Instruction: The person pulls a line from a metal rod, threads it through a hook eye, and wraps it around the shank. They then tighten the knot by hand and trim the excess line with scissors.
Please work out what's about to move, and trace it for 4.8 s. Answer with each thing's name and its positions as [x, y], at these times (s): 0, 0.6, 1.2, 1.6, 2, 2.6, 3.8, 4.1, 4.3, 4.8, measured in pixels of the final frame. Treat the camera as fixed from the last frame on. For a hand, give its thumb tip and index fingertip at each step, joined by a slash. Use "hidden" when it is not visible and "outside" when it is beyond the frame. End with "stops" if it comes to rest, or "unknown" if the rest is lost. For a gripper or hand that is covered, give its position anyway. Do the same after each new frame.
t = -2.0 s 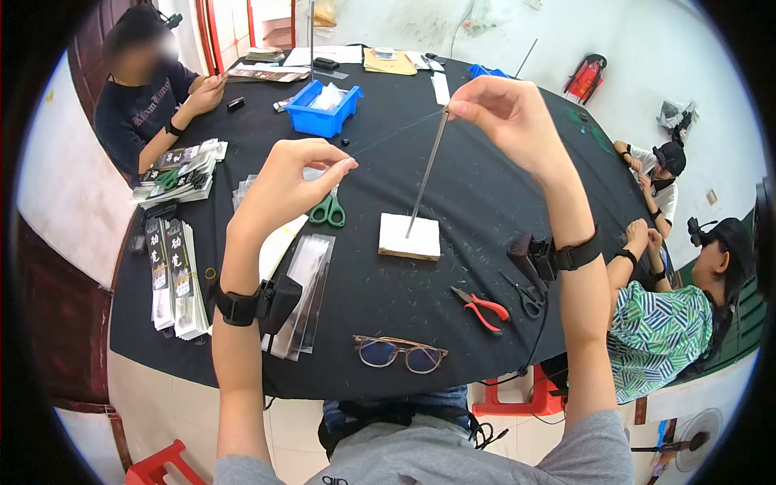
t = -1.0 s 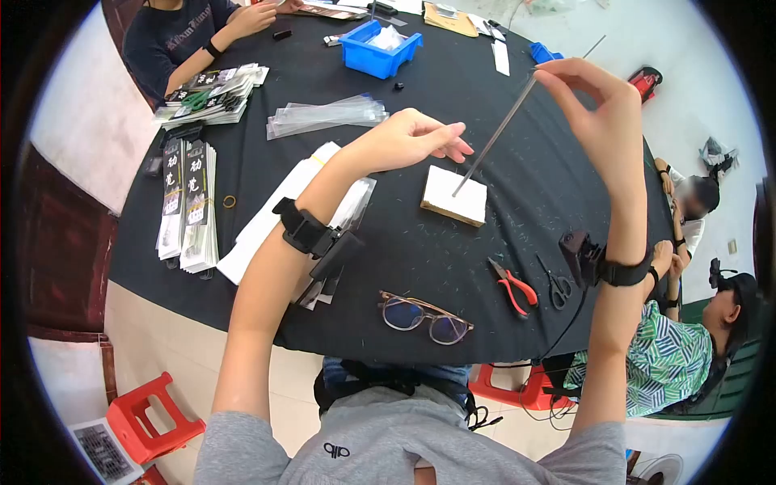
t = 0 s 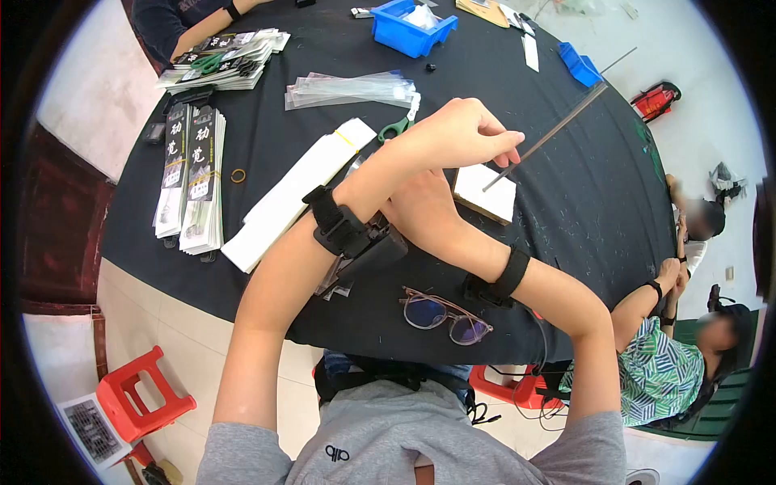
clear plastic sleeve: hidden hidden [644, 173] [631, 139] [646, 71] [637, 62] [598, 89] [578, 97] [563, 104] [560, 126]
right hand: [372, 193]/[388, 186] [397, 190]/[403, 164] [611, 191]/[592, 191] [625, 157]/[607, 140] [644, 74]/[627, 64] [625, 71]/[612, 65] [550, 142]/[543, 133] [539, 146]/[532, 140] [524, 160]/[518, 156] [509, 174]/[507, 171]

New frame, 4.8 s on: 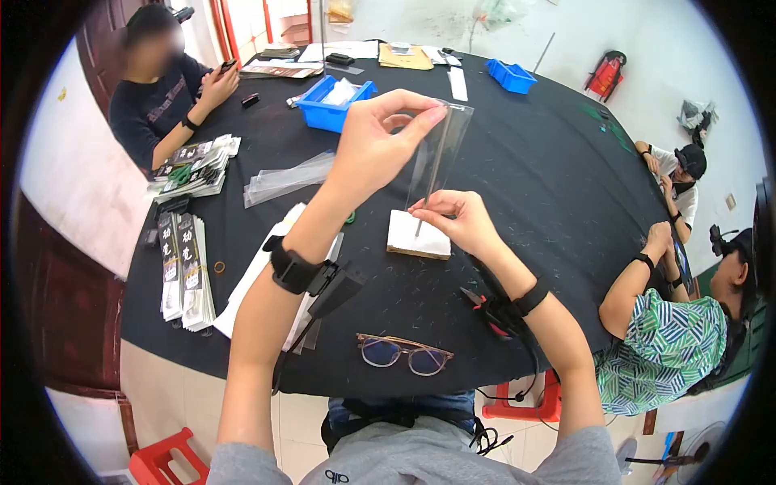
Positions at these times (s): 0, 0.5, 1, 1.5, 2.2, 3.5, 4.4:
green fishing lines with hooks: hidden hidden hidden hidden hidden [503, 230] [471, 231]
clear plastic sleeve: [439, 158] [436, 107] [250, 101] [299, 180] hidden hidden hidden
left hand: [439, 116]/[441, 108] [431, 38]/[433, 36] [74, 154]/[82, 105] [92, 137]/[106, 93] [143, 111]/[155, 70] [490, 244]/[506, 217] [448, 191]/[442, 215]
right hand: [419, 215]/[419, 213] [444, 118]/[446, 89] [287, 110]/[289, 111] [280, 186]/[292, 181] [544, 229]/[546, 222] [510, 231]/[508, 231] [494, 275]/[481, 280]

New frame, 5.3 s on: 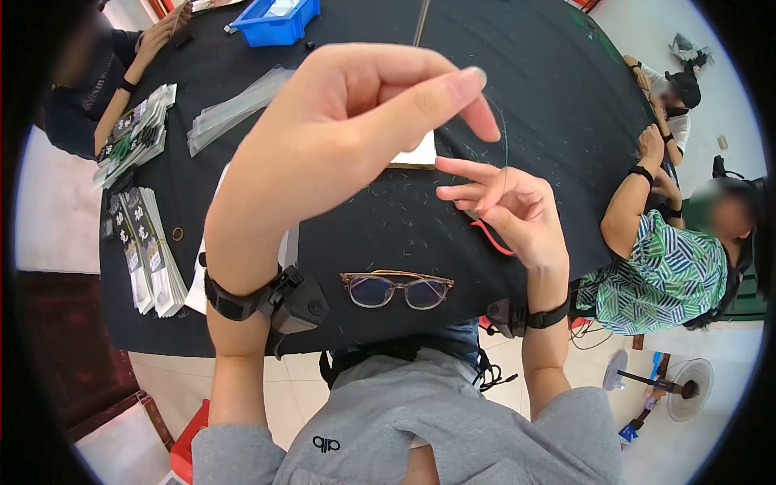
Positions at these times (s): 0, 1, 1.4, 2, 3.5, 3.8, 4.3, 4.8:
green fishing lines with hooks: [504, 143] [569, 201] [561, 232] [485, 276] [446, 242] [446, 243] [453, 253] [459, 262]
left hand: [468, 79]/[463, 128] [615, 143]/[607, 183] [614, 162]/[611, 196] [571, 181]/[578, 226] [430, 257]/[430, 245] [432, 253]/[431, 246] [434, 266]/[437, 255] [441, 274]/[443, 265]
right hand: [478, 208]/[476, 202] [537, 251]/[535, 251] [515, 284]/[510, 278] [449, 307]/[442, 297] [471, 274]/[469, 250] [468, 267]/[463, 241] [471, 267]/[475, 246] [475, 279]/[478, 255]

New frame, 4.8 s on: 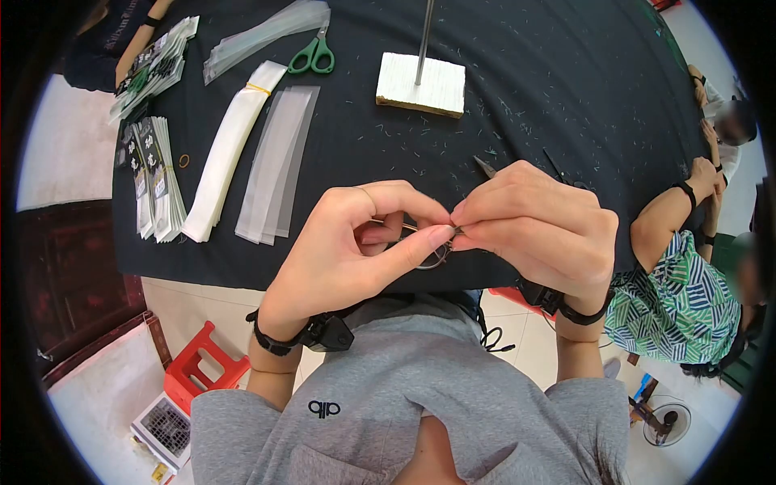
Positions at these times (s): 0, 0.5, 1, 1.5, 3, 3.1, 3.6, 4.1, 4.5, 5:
green fishing lines with hooks: [456, 229] [455, 191] [459, 200] [456, 207] [463, 202] [465, 198] [458, 196] [463, 223] [460, 220] [467, 225]
left hand: [433, 239]/[438, 228] [426, 210]/[435, 200] [433, 217]/[442, 196] [431, 225]/[440, 204] [438, 225]/[449, 205] [441, 222]/[450, 203] [437, 216]/[444, 198] [444, 235]/[447, 224] [433, 228]/[439, 216] [449, 233]/[457, 229]
right hand: [471, 255]/[478, 228] [474, 212]/[495, 174] [453, 213]/[479, 187] [449, 220]/[467, 205] [456, 211]/[471, 189] [457, 209]/[473, 188] [466, 228]/[482, 211] [467, 227]/[478, 212] [470, 227]/[475, 218] [474, 229]/[477, 218]

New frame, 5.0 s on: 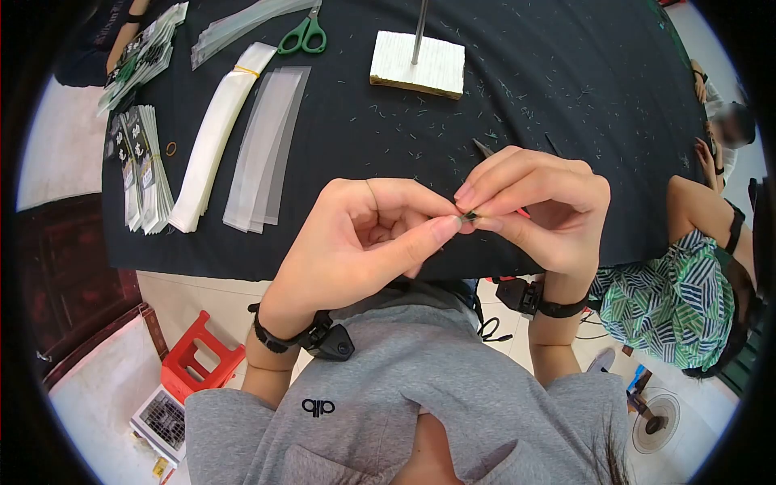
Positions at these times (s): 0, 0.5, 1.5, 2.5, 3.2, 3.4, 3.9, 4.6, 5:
green fishing lines with hooks: [468, 218] [468, 216] [448, 179] [446, 186] [447, 190] [447, 191] [451, 188] [460, 194] [464, 191]
black scissors: [554, 147] [554, 147] [596, 181] [484, 196] [486, 199] [488, 200] [515, 204] [494, 200] [496, 198]
left hand: [448, 227]/[456, 222] [452, 228]/[462, 224] [435, 191]/[445, 177] [431, 203]/[440, 186] [437, 203]/[446, 189] [435, 204]/[443, 190] [436, 204]/[445, 190] [442, 210]/[455, 194] [445, 205]/[458, 191]
right hand: [476, 223]/[481, 211] [484, 216]/[485, 208] [597, 191]/[603, 180] [463, 230]/[503, 188] [471, 232]/[504, 194] [493, 225]/[511, 202] [480, 225]/[522, 188] [463, 234]/[513, 198] [475, 227]/[518, 202]

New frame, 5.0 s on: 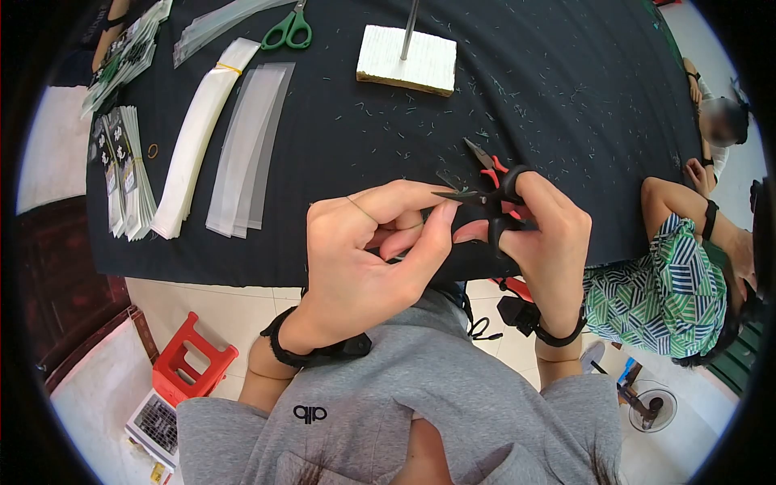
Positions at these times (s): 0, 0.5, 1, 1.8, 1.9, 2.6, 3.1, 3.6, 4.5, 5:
green fishing lines with hooks: [458, 194] [451, 186] [451, 195] [456, 193] [455, 193] [458, 195] [456, 200] [455, 192] [469, 221] [471, 229]
black scissors: [490, 200] [528, 182] [489, 200] [557, 190] [562, 173] [499, 200] [496, 207] [578, 172] [598, 223] [593, 207]
left hand: [437, 209]/[452, 194] [435, 204]/[448, 191] [435, 210]/[443, 196] [440, 206]/[452, 197] [437, 203]/[449, 198] [440, 212]/[448, 198] [439, 219]/[451, 203] [438, 207]/[451, 201] [449, 229]/[456, 230] [453, 240]/[468, 232]
right hand: [468, 229]/[512, 203] [501, 200]/[541, 192] [462, 230]/[511, 197] [527, 184]/[560, 198] [539, 183]/[568, 195] [477, 242]/[523, 196] [486, 235]/[527, 211] [562, 186]/[582, 202] [482, 238]/[521, 218] [481, 231]/[513, 217]

